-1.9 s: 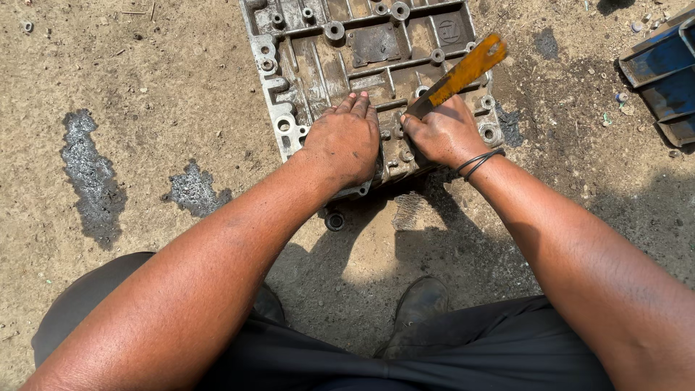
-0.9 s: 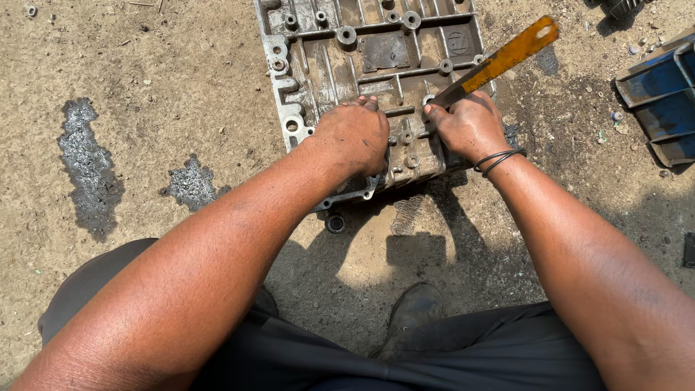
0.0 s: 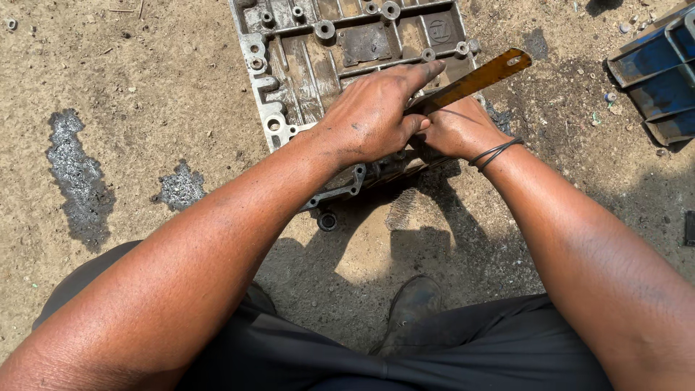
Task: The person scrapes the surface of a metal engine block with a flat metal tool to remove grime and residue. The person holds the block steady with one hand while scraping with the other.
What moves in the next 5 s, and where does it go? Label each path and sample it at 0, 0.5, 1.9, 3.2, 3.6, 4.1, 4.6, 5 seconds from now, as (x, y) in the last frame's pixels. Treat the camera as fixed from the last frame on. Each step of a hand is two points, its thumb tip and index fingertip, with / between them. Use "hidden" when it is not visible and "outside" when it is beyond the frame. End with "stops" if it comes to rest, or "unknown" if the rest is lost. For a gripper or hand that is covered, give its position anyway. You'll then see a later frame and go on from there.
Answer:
orange hacksaw blade: (465, 86) (411, 55) (396, 63) (392, 62) (396, 77) (386, 58) (389, 69) (403, 60)
left hand: (424, 123)/(433, 67) (425, 75)/(420, 74) (417, 72)/(410, 73) (412, 78)/(400, 84) (414, 81)/(403, 81) (403, 77)/(394, 79) (406, 75)/(404, 73) (423, 74)/(413, 73)
right hand: (412, 129)/(416, 119) (421, 119)/(421, 117) (409, 107)/(404, 107) (409, 110)/(405, 109) (408, 106)/(407, 107) (410, 112)/(410, 115) (407, 105)/(409, 104) (412, 110)/(418, 115)

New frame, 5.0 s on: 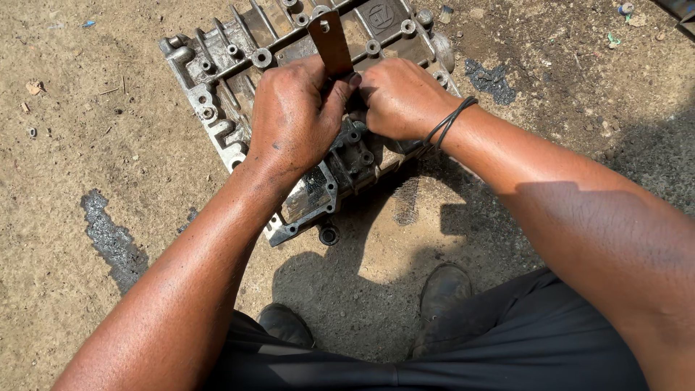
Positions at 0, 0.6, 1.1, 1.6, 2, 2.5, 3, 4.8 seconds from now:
orange hacksaw blade: (339, 63) (369, 86) (374, 95) (370, 92) (372, 95) (370, 87) (374, 86) (393, 84)
left hand: (352, 77)/(344, 78) (374, 97)/(358, 100) (373, 107)/(363, 104) (372, 108)/(362, 104) (371, 105)/(362, 99) (370, 106)/(357, 105) (374, 105)/(365, 99) (391, 111)/(382, 105)
right hand: (375, 106)/(382, 110) (393, 136)/(411, 131) (393, 123)/(390, 118) (396, 127)/(399, 123) (391, 120)/(387, 117) (390, 124)/(392, 119) (393, 133)/(402, 128) unknown

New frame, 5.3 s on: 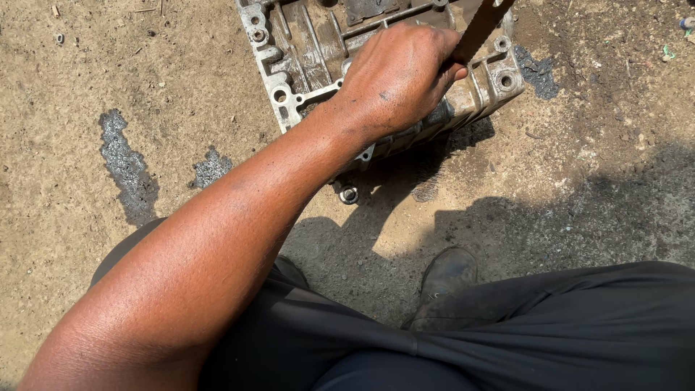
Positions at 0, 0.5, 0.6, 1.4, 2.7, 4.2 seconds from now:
orange hacksaw blade: (470, 43) (467, 38) (458, 36) (471, 37) (527, 55) (510, 94)
left hand: (459, 73)/(452, 62) (459, 63)/(451, 54) (457, 60)/(447, 51) (456, 68)/(446, 60) (449, 68)/(434, 56) (503, 108)/(516, 70)

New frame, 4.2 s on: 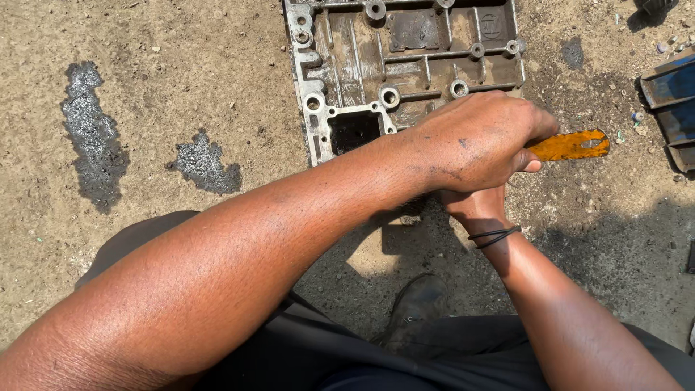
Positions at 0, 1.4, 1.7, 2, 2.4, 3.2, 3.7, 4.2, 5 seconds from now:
orange hacksaw blade: (527, 151) (536, 136) (532, 138) (527, 139) (526, 146) (535, 140) (535, 141) (512, 160) (502, 215)
left hand: (536, 166)/(549, 135) (533, 144)/(541, 130) (527, 144)/(540, 130) (522, 143)/(542, 125) (512, 146)/(532, 128) (401, 123)/(408, 111) (398, 127)/(406, 113) (409, 127)/(414, 113) (413, 126)/(417, 114)
right hand: (438, 176)/(451, 149) (448, 169)/(456, 159) (454, 164)/(460, 155) (454, 162)/(460, 161) (447, 170)/(452, 167) (453, 153)/(455, 168) (444, 155)/(446, 162) (435, 154)/(433, 169) (438, 165)/(439, 172)

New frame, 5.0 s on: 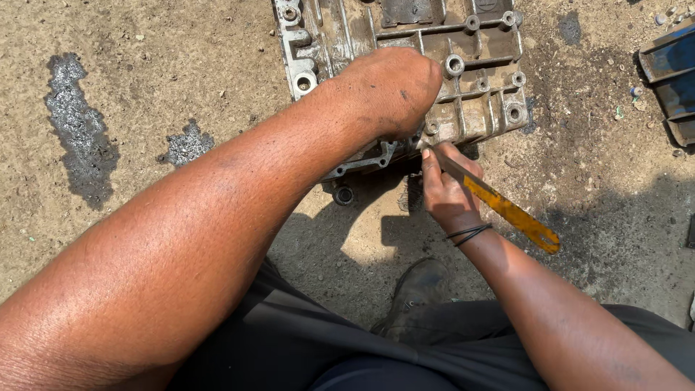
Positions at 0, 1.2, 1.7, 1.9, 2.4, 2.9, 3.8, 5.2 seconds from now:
orange hacksaw blade: (494, 200) (481, 154) (496, 121) (488, 105) (490, 80) (496, 86) (490, 92) (513, 114)
left hand: (398, 112)/(402, 99) (404, 120)/(411, 105) (475, 126)/(472, 104) (475, 110)/(475, 92) (480, 116)/(466, 92) (486, 115)/(474, 85) (480, 125)/(464, 96) (434, 81)/(442, 68)
right hand: (427, 151)/(428, 159) (417, 158)/(419, 154) (408, 142)/(415, 139) (420, 137)/(430, 138) (422, 136)/(423, 136) (418, 142)/(422, 131) (415, 140)/(417, 140) (426, 122)/(435, 123)

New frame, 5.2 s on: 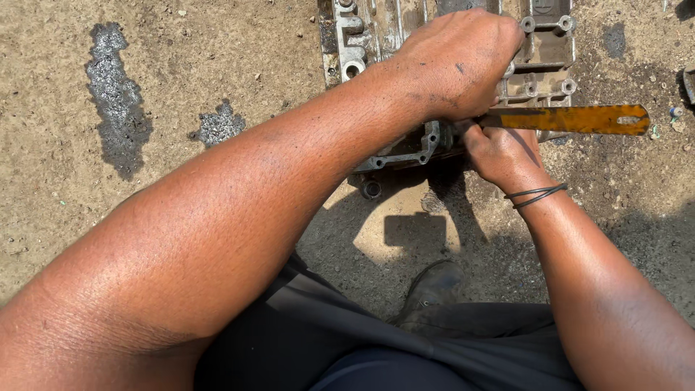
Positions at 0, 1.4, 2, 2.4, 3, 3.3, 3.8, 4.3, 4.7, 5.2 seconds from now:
orange hacksaw blade: (554, 118) (535, 179) (559, 163) (526, 182) (554, 97) (548, 98) (545, 86) (539, 99) (551, 119) (545, 131)
left hand: (475, 79)/(484, 66) (449, 135)/(448, 128) (440, 124)/(443, 116) (431, 94)/(439, 83) (426, 98)/(430, 84) (427, 100)/(430, 86) (432, 110)/(429, 93) (429, 106)/(431, 92) (432, 104)/(434, 92) (434, 103)/(437, 91)
right hand: (461, 121)/(469, 123) (462, 147)/(468, 144) (459, 159)/(464, 161) (445, 151)/(448, 157) (455, 144)/(454, 141) (447, 140)/(446, 135) (448, 131)/(452, 136) (450, 141)/(451, 140) (439, 146)/(440, 155) (440, 154)/(434, 157)

